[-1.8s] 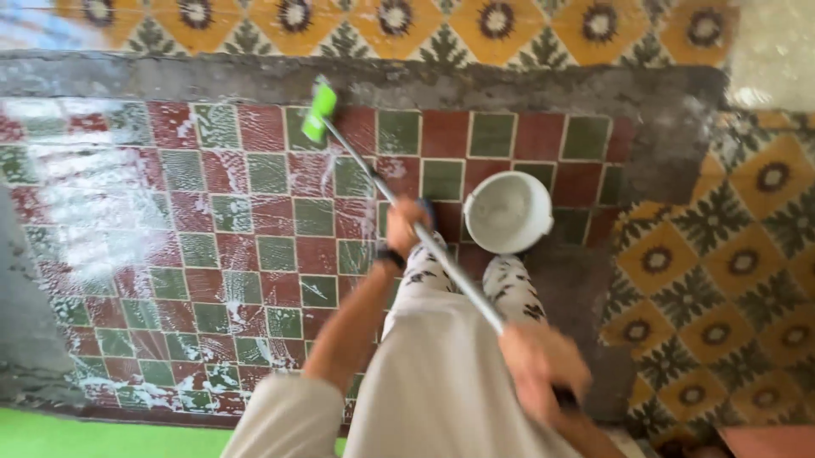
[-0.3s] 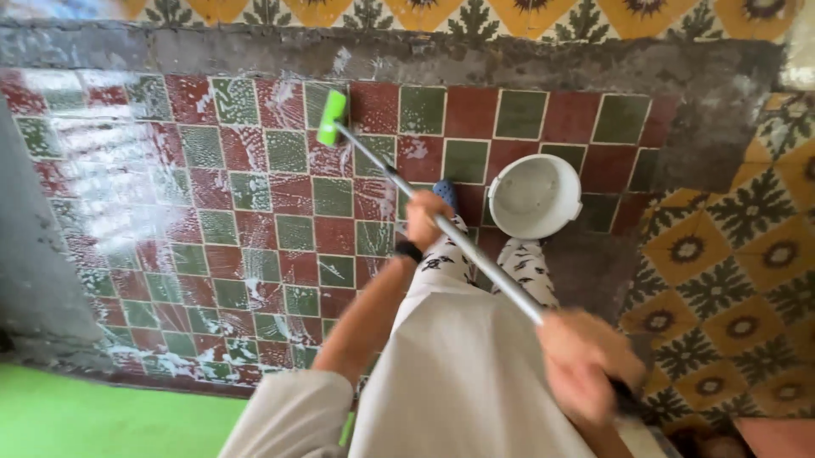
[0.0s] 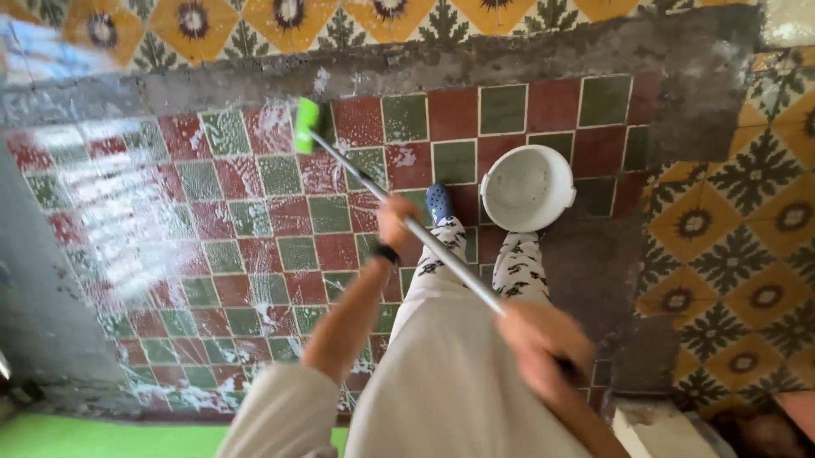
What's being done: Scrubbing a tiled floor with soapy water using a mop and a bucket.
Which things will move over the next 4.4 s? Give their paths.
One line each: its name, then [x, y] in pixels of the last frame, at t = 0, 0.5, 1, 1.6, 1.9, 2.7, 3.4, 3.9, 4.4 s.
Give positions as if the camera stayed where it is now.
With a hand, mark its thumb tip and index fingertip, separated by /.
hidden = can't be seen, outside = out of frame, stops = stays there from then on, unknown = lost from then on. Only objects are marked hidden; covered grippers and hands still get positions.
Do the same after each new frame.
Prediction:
mop with green head and metal handle: [378, 191] [431, 212] [509, 260] [465, 289] [421, 281] [245, 231] [305, 220] [355, 243] [434, 258]
left hand: [413, 208]/[419, 214] [461, 226]/[461, 227] [524, 267]/[526, 273] [484, 277]/[490, 280] [455, 278]/[456, 279] [296, 232]/[301, 236] [366, 227]/[368, 233] [406, 248]/[411, 258] [466, 259]/[463, 264]
right hand: [507, 319]/[511, 338] [599, 404]/[590, 410] outside outside/[642, 457] [592, 451]/[602, 445] [321, 321]/[335, 334] [411, 357]/[414, 368] [484, 397]/[492, 410] [590, 444]/[581, 450]

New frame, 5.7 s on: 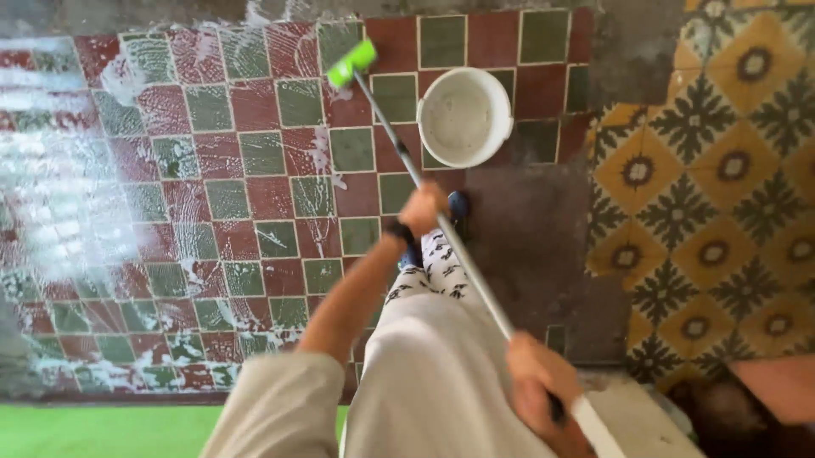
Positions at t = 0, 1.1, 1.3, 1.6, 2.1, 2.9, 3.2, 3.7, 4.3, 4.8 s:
mop with green head and metal handle: [413, 172] [378, 295] [350, 251] [377, 306] [398, 229] [379, 155] [317, 62] [246, 3] outside outside
left hand: [438, 209]/[445, 211] [404, 300]/[404, 304] [376, 257]/[381, 257] [409, 295]/[402, 305] [439, 228]/[438, 231] [443, 164]/[442, 168] [402, 109]/[396, 118] [355, 58]/[352, 69] [305, 33]/[307, 39] [347, 31]/[348, 30]
right hand: [528, 377]/[508, 372] outside outside outside [610, 335]/[607, 348] [624, 135]/[642, 155] [524, 24]/[538, 56] outside outside outside

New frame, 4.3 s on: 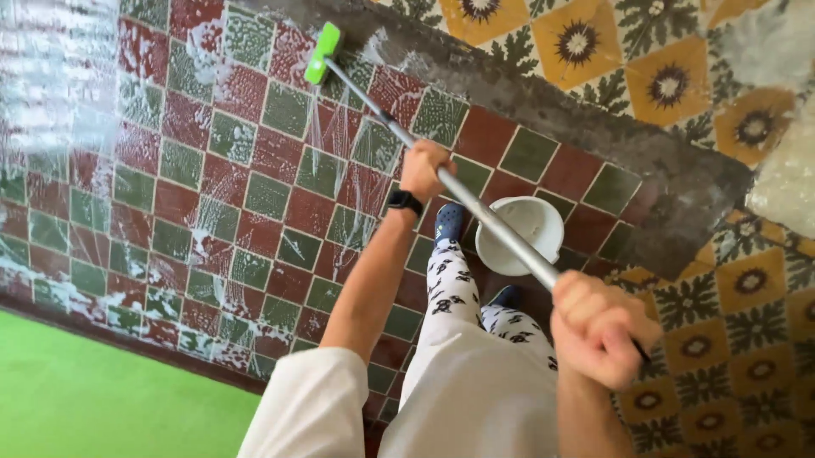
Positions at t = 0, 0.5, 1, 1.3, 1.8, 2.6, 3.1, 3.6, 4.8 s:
mop with green head and metal handle: [402, 135] [450, 152] [501, 208] [521, 264] [584, 322] outside outside outside outside
left hand: [446, 169]/[446, 176] [486, 194]/[488, 194] [521, 237]/[518, 238] [528, 277]/[532, 271] [573, 304]/[570, 306] [605, 398]/[601, 398] [740, 452]/[729, 446] [734, 386]/[730, 388] [739, 389]/[740, 386]
right hand: [598, 327]/[595, 347] [664, 386]/[646, 402] outside outside outside outside outside outside outside

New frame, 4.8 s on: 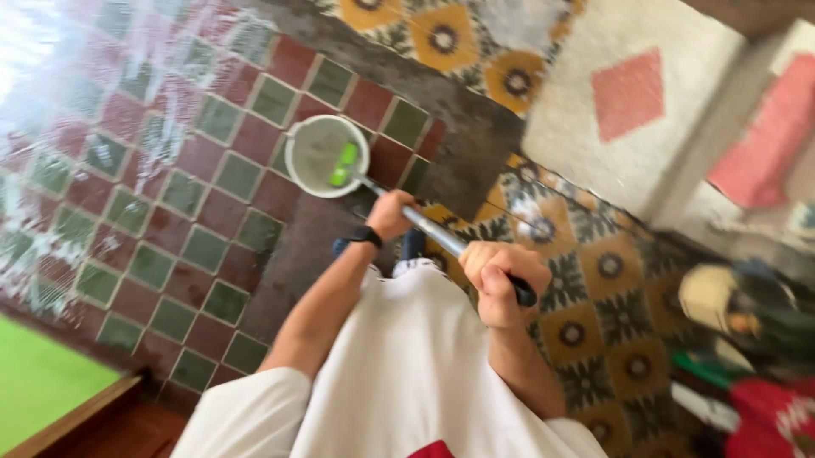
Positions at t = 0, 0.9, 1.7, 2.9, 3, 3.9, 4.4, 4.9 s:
mop with green head and metal handle: [378, 191] [233, 181] [72, 161] [96, 149] [84, 149] [98, 241] [104, 213] [124, 184]
left hand: [414, 210]/[415, 206] [335, 172]/[339, 168] [198, 170]/[198, 175] [202, 167]/[202, 167] [189, 162]/[183, 167] [187, 254]/[182, 261] [230, 233]/[220, 233] [234, 211]/[222, 213]
right hand: [482, 260]/[481, 284] [484, 243]/[477, 262] [51, 138]/[81, 163] [159, 132]/[154, 142] [138, 148]/[153, 167] [66, 297]/[100, 316] [9, 308]/[73, 324] [32, 264]/[94, 284]

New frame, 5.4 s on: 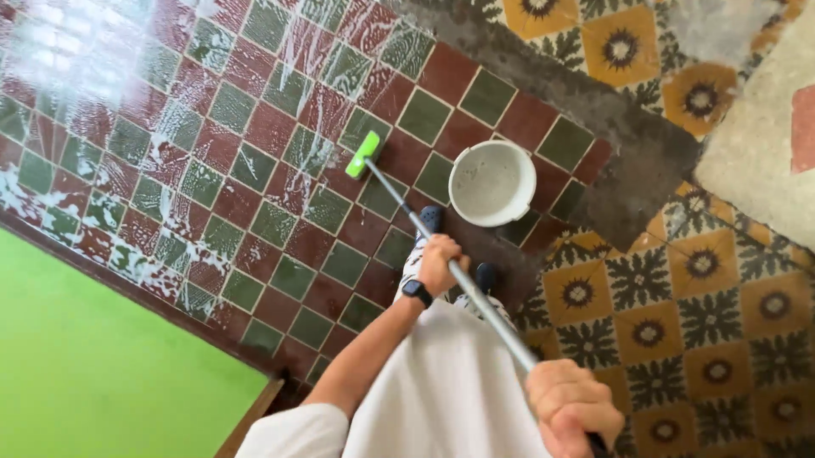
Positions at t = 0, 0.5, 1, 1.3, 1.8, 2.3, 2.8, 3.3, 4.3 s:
mop with green head and metal handle: [422, 228] [440, 188] [446, 155] [438, 148] [417, 157] [396, 189] [336, 257] [307, 263] [172, 337]
left hand: [455, 254]/[449, 259] [478, 230]/[471, 236] [468, 206]/[462, 209] [463, 204]/[459, 204] [469, 198]/[461, 203] [457, 208]/[455, 210] [388, 236]/[385, 247] [358, 239]/[358, 250] [235, 302]/[238, 313]
right hand: [554, 411]/[550, 408] [545, 341]/[547, 386] [514, 319]/[492, 340] [510, 311]/[492, 336] [557, 308]/[553, 328] [582, 281]/[585, 297] [432, 238]/[452, 259] [402, 259]/[419, 274] [108, 412]/[134, 415]

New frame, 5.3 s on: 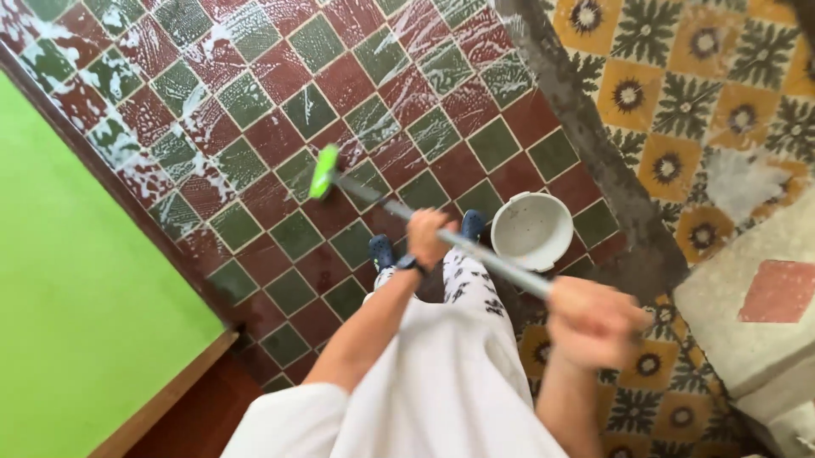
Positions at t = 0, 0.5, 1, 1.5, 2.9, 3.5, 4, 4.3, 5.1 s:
mop with green head and metal handle: [400, 211] [503, 160] [584, 149] [627, 166] outside stops
left hand: [454, 223]/[446, 229] [517, 196]/[508, 205] [583, 199]/[577, 204] [617, 228]/[619, 227] [305, 416]/[348, 365] [323, 421]/[348, 351] outside/[391, 403] [235, 441]/[267, 423] outside
right hand: [605, 313]/[582, 332] [746, 250]/[740, 274] outside outside [481, 391]/[415, 376] [473, 349]/[401, 327] [383, 456]/[335, 387] [552, 375]/[498, 381] outside

